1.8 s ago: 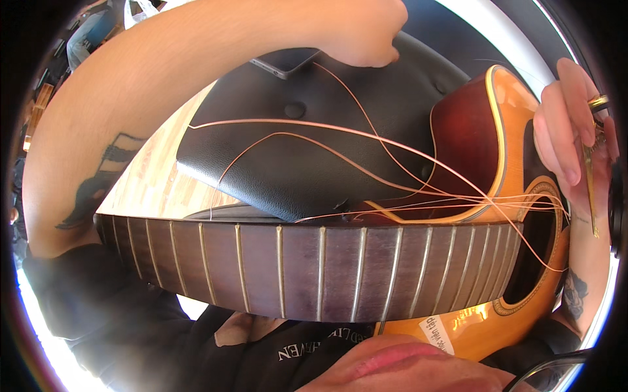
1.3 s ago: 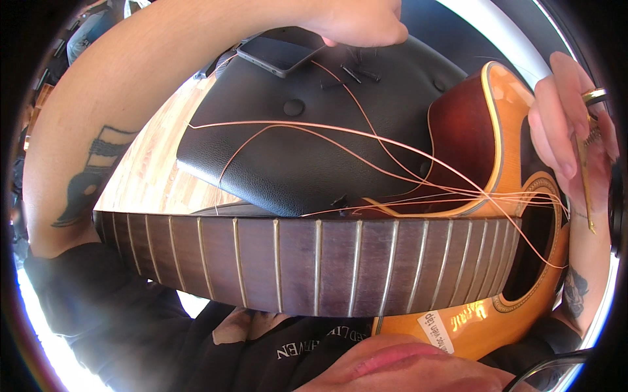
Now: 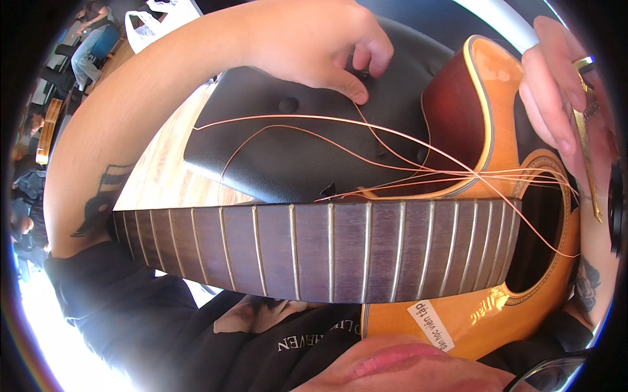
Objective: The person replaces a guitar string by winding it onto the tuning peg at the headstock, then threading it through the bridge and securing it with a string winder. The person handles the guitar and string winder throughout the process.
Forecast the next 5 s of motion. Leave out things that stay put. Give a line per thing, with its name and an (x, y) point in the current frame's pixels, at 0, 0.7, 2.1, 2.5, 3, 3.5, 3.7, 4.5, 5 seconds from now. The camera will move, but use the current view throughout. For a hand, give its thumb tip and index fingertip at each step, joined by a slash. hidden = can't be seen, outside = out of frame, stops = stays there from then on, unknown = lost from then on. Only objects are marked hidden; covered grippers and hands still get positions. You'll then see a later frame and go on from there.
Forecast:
acoustic guitar: (522, 230) (518, 226) (502, 184) (467, 166) (478, 184) (489, 196) (484, 190) (499, 171) (513, 176)
gold string winder and cutter tool: (587, 113) (575, 107) hidden hidden hidden hidden hidden hidden hidden
bunch of copper guitar strings: (407, 162) (407, 162) (407, 162) (523, 127) (522, 116) (541, 134) (560, 131) (449, 129) (336, 198)
left hand: (362, 82)/(364, 74) (373, 78)/(375, 74) (546, 236)/(608, 166) unknown

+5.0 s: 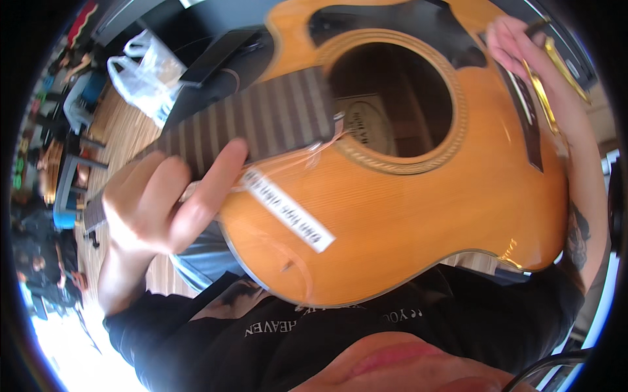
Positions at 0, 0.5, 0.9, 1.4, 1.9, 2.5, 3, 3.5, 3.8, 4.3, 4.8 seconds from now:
acoustic guitar: (388, 103) (382, 77) (412, 70) (462, 57) (461, 54) (423, 59) (349, 69) stops
gold string winder and cutter tool: (548, 67) (505, 205) (450, 230) (530, 166) (527, 156) (508, 252) (217, 272) (238, 200) (240, 199) (179, 197) (161, 236)
bunch of copper guitar strings: (255, 171) (261, 161) (279, 150) (372, 97) (365, 97) (212, 183) (138, 242) (120, 283) (124, 286) (165, 216) (164, 246)
left hand: (224, 181)/(251, 130) (189, 164)/(227, 109) (212, 147)/(261, 91) (306, 93)/(376, 49) (316, 95)/(357, 43) (191, 148)/(176, 134) (117, 224)/(116, 232) (98, 280)/(106, 279) (110, 297)/(119, 299) (157, 215)/(165, 211) (123, 262)/(130, 261)
right hand: (531, 32)/(542, 68) (431, 211)/(479, 137) (439, 247)/(454, 177) (500, 199)/(529, 126) (501, 203)/(528, 123) (436, 208)/(526, 197) (176, 258)/(211, 231) (219, 202)/(228, 194) (218, 198)/(230, 196) (155, 195)/(156, 197) (141, 251)/(153, 235)

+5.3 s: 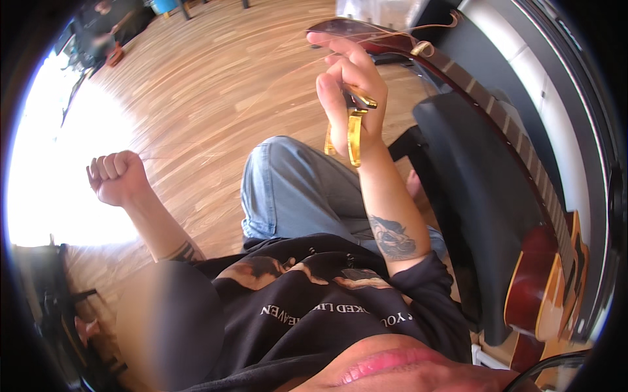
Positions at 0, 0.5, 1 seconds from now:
gold string winder and cutter tool: (353, 120) (331, 66) (309, 22)
bunch of copper guitar strings: (314, 51) (236, 81) (174, 123)
left hand: (91, 170)/(99, 186) (105, 160)/(121, 173) (92, 181)/(103, 183)
right hand: (306, 81)/(320, 90) outside outside/(318, 1)

